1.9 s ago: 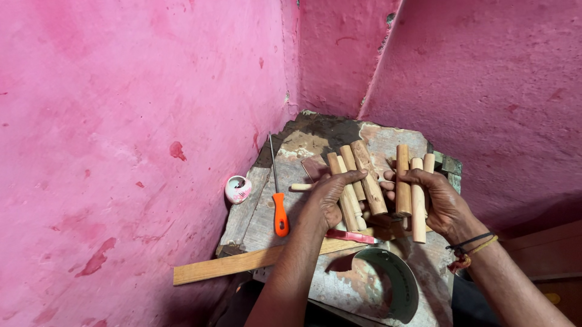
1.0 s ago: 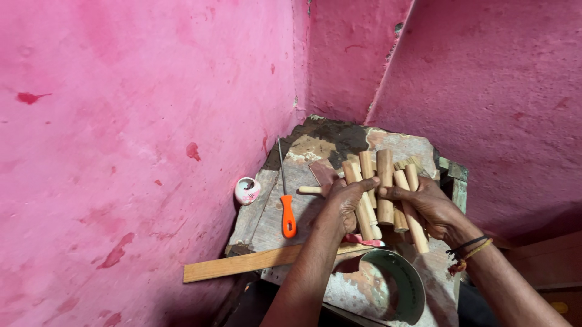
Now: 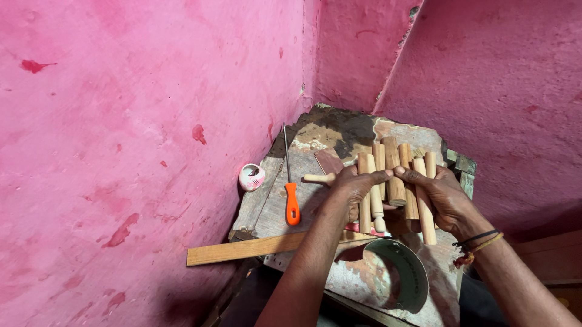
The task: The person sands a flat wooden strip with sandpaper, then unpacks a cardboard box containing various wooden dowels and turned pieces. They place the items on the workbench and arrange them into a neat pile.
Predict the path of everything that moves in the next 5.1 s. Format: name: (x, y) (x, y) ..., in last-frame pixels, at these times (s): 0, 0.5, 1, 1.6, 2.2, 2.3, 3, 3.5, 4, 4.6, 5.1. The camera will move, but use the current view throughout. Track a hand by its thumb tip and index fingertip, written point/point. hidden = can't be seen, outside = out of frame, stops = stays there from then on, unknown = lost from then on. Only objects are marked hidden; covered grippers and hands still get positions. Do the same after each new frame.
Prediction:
thick wooden dowel: (394, 170) (390, 166) (402, 174) (386, 167) (293, 134) (295, 133) (298, 130) (297, 129) (288, 128) (269, 123) (271, 124)
pale knob-ended wooden peg: (375, 193) (371, 193) (388, 206) (376, 190) (303, 156) (304, 156) (307, 156) (306, 155) (299, 154) (281, 148) (282, 151)
long tan wooden dowel: (364, 193) (359, 195) (374, 198) (365, 193) (298, 166) (299, 165) (300, 165) (300, 163) (293, 163) (275, 159) (277, 162)
short tan turned dowel: (379, 163) (375, 162) (387, 163) (369, 152) (265, 131) (267, 129) (270, 126) (268, 125) (259, 126) (239, 120) (242, 121)
bunch of thin wooden dowels: (419, 191) (428, 191) (436, 189) (409, 180) (308, 121) (306, 123) (327, 126) (319, 121) (317, 127) (308, 130) (313, 132)
left hand: (390, 172)/(378, 170) (395, 179)/(385, 171) (410, 177)/(402, 176) (395, 169)/(370, 165) (302, 129)/(293, 127) (303, 127)/(295, 125) (306, 125)/(306, 127) (304, 125)/(305, 127) (294, 123)/(294, 124) (278, 117)/(277, 118) (278, 118)/(271, 120)
right hand: (403, 169)/(400, 170) (407, 173)/(405, 167) (431, 155)/(416, 158) (401, 155)/(392, 158) (325, 142)/(317, 117) (324, 145)/(314, 119) (349, 143)/(345, 129) (342, 139)/(340, 135) (337, 143)/(340, 120) (325, 153)/(309, 127) (338, 149)/(332, 124)

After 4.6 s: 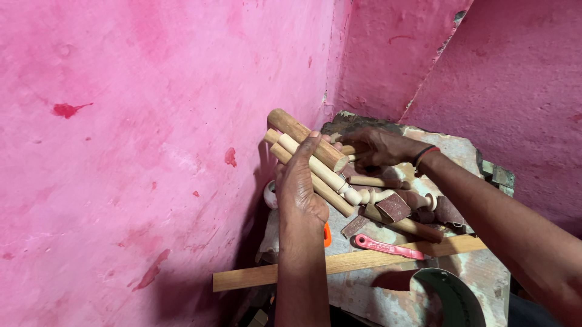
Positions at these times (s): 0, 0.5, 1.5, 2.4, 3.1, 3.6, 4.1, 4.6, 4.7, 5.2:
thick wooden dowel: (307, 140) (309, 141) (304, 142) (292, 151) (295, 150) (299, 149) (297, 155) (303, 148) (307, 152) (314, 149)
pale knob-ended wooden peg: (320, 169) (321, 171) (315, 173) (291, 187) (295, 185) (300, 184) (295, 190) (302, 184) (306, 188) (313, 184)
long tan wooden dowel: (314, 181) (314, 183) (308, 184) (278, 194) (283, 191) (287, 189) (281, 192) (288, 185) (292, 188) (294, 156)
short tan turned dowel: (274, 137) (276, 137) (271, 137) (264, 134) (267, 132) (271, 130) (270, 132) (275, 126) (279, 128) (288, 125)
bunch of thin wooden dowels: (352, 150) (353, 149) (344, 145) (319, 151) (345, 151) (352, 163) (360, 160) stops
long ornate turned spindle: (400, 199) (400, 199) (400, 199) (400, 199) (400, 199) (400, 199) (403, 197) (395, 131) (382, 129) (370, 120)
curled brown sandpaper: (392, 207) (392, 207) (392, 207) (392, 207) (392, 207) (392, 207) (425, 209) (457, 225) stops
left hand: (319, 134)/(315, 134) (318, 136)/(307, 136) (313, 139)/(297, 133) (303, 157)/(294, 153) (306, 155)/(288, 152) (310, 154)/(288, 150) (311, 161)/(300, 157) (316, 155)/(304, 152) (320, 156)/(309, 151) (328, 153)/(312, 148)
right hand: (358, 167)/(340, 138) (370, 162)/(362, 134) (346, 129)/(352, 124) (319, 157)/(323, 145) (364, 165)/(370, 149) (361, 163)/(367, 148) (423, 206)/(409, 187) (401, 146)/(395, 125) (389, 138)/(378, 118) (383, 122)/(378, 115)

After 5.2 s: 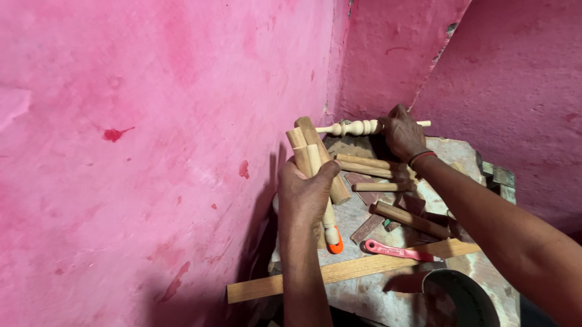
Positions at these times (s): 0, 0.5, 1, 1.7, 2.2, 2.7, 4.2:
long tan wooden dowel: (304, 168) (301, 165) (297, 165) (297, 166) (301, 166) (292, 164) (300, 166)
short tan turned dowel: (296, 138) (294, 138) (288, 138) (290, 137) (294, 139) (283, 137) (293, 139)
bunch of thin wooden dowels: (366, 166) (366, 166) (362, 161) (362, 160) (362, 160) (360, 160) (358, 158)
long ornate turned spindle: (371, 127) (371, 129) (375, 141) (369, 132) (356, 137) (361, 136) (361, 136)
short pale wooden dowel: (382, 187) (382, 187) (382, 187) (382, 187) (382, 187) (382, 187) (358, 165)
left hand: (338, 164)/(320, 159) (334, 164)/(322, 159) (331, 163)/(316, 158) (332, 164)/(320, 162) (334, 165)/(319, 159) (325, 163)/(310, 161) (334, 167)/(317, 160)
right hand: (385, 129)/(379, 122) (387, 135)/(384, 116) (376, 172)/(374, 153) (364, 147)/(360, 125) (351, 148)/(343, 126) (365, 153)/(366, 140) (376, 165)/(372, 152)

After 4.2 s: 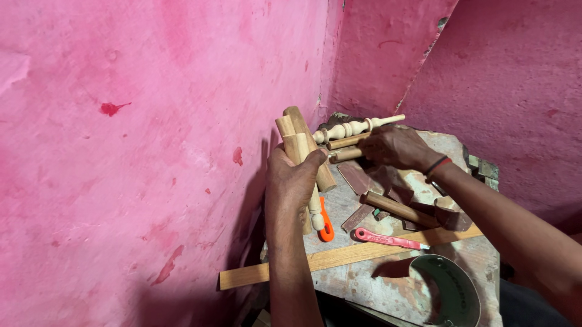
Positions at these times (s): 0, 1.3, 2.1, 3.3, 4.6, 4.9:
thick wooden dowel: (310, 148) (352, 166) (333, 153) (382, 128) (297, 182) (293, 182)
pale knob-ended wooden peg: (311, 183) (329, 193) (317, 180) (322, 176) (295, 188) (296, 186)
long tan wooden dowel: (293, 153) (320, 192) (309, 181) (313, 182) (286, 157) (285, 162)
short tan turned dowel: (286, 126) (337, 145) (319, 134) (310, 135) (281, 167) (294, 178)
short pale wooden dowel: (350, 155) (362, 155) stops
left hand: (325, 152)/(309, 147) (341, 173)/(327, 162) (328, 159)/(315, 152) (318, 152)/(320, 154) (294, 166)/(280, 165) (291, 175)/(284, 178)
right hand: (367, 156)/(363, 143) (404, 198)/(397, 181) (400, 158)/(401, 158) (386, 150)/(391, 145) (311, 176)/(316, 186) (306, 186)/(316, 180)

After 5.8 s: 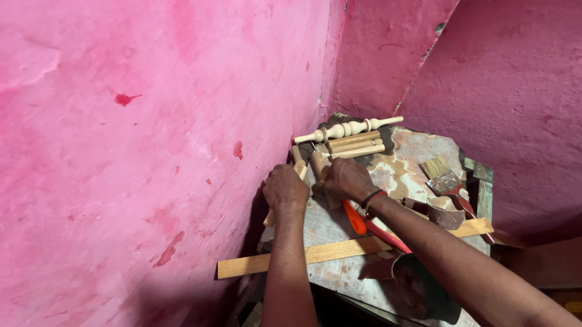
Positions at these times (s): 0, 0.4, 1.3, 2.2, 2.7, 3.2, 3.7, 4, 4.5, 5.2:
thick wooden dowel: (326, 179) (328, 166) (281, 159) stops
pale knob-ended wooden peg: (299, 170) (299, 173) (297, 172) (304, 163) (309, 178) (322, 154) (352, 155) (352, 153) (339, 156) (363, 178)
long tan wooden dowel: (281, 198) (278, 189) (271, 197) (280, 191) (299, 162) (312, 148) (342, 155) (341, 154) (331, 151) (345, 184)
small white and pink cup: hidden hidden hidden (340, 103) (331, 108) (331, 108) (326, 104) (327, 113) stops
left hand: (298, 183)/(282, 177) (297, 186)/(287, 182) (295, 184)/(284, 179) (311, 177)/(293, 171) (323, 167)/(299, 160) (331, 164)/(313, 158) (359, 170)/(341, 164) (357, 170)/(336, 160) (349, 170)/(328, 162) (360, 194)/(336, 175)
right hand: (316, 187)/(334, 179) (329, 168)/(335, 176) (317, 179)/(333, 179) (347, 115)/(349, 128) (338, 142)/(339, 153) (349, 114)/(350, 118) (339, 101)/(344, 105) (345, 96)/(350, 96) (352, 106)/(351, 101) (329, 118)/(333, 114)

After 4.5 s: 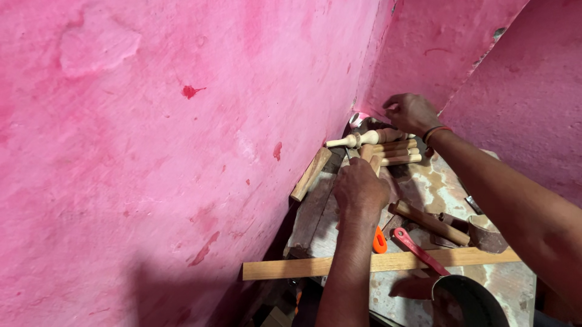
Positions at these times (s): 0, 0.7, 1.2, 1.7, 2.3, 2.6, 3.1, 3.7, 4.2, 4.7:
pale knob-ended wooden peg: (374, 167) (400, 194) (389, 183) (391, 185) (371, 182) (373, 186) (360, 189) (348, 170) (348, 170) (357, 160)
long tan wooden dowel: (365, 161) (377, 197) (371, 186) (371, 188) (363, 188) (353, 191) (341, 172) (341, 167) (341, 174) (353, 185)
small white and pink cup: (357, 121) (355, 117) (370, 103) (356, 125) stops
left hand: (383, 183)/(361, 173) (394, 210)/(368, 187) (391, 200)/(367, 185) (388, 204)/(368, 190) (365, 152)/(364, 159) (352, 169)/(346, 171) (343, 180)/(337, 185) (337, 166)/(323, 161) (329, 182)/(319, 174) (339, 184)/(326, 172)
right hand: (386, 113)/(384, 107) (358, 123)/(362, 119) (375, 116)/(375, 112) (375, 109)/(375, 105) (381, 160)/(380, 169) (373, 182)/(376, 189) (358, 191)/(364, 194) (354, 170)/(359, 167) (348, 195)/(356, 187) (396, 169)/(388, 172)

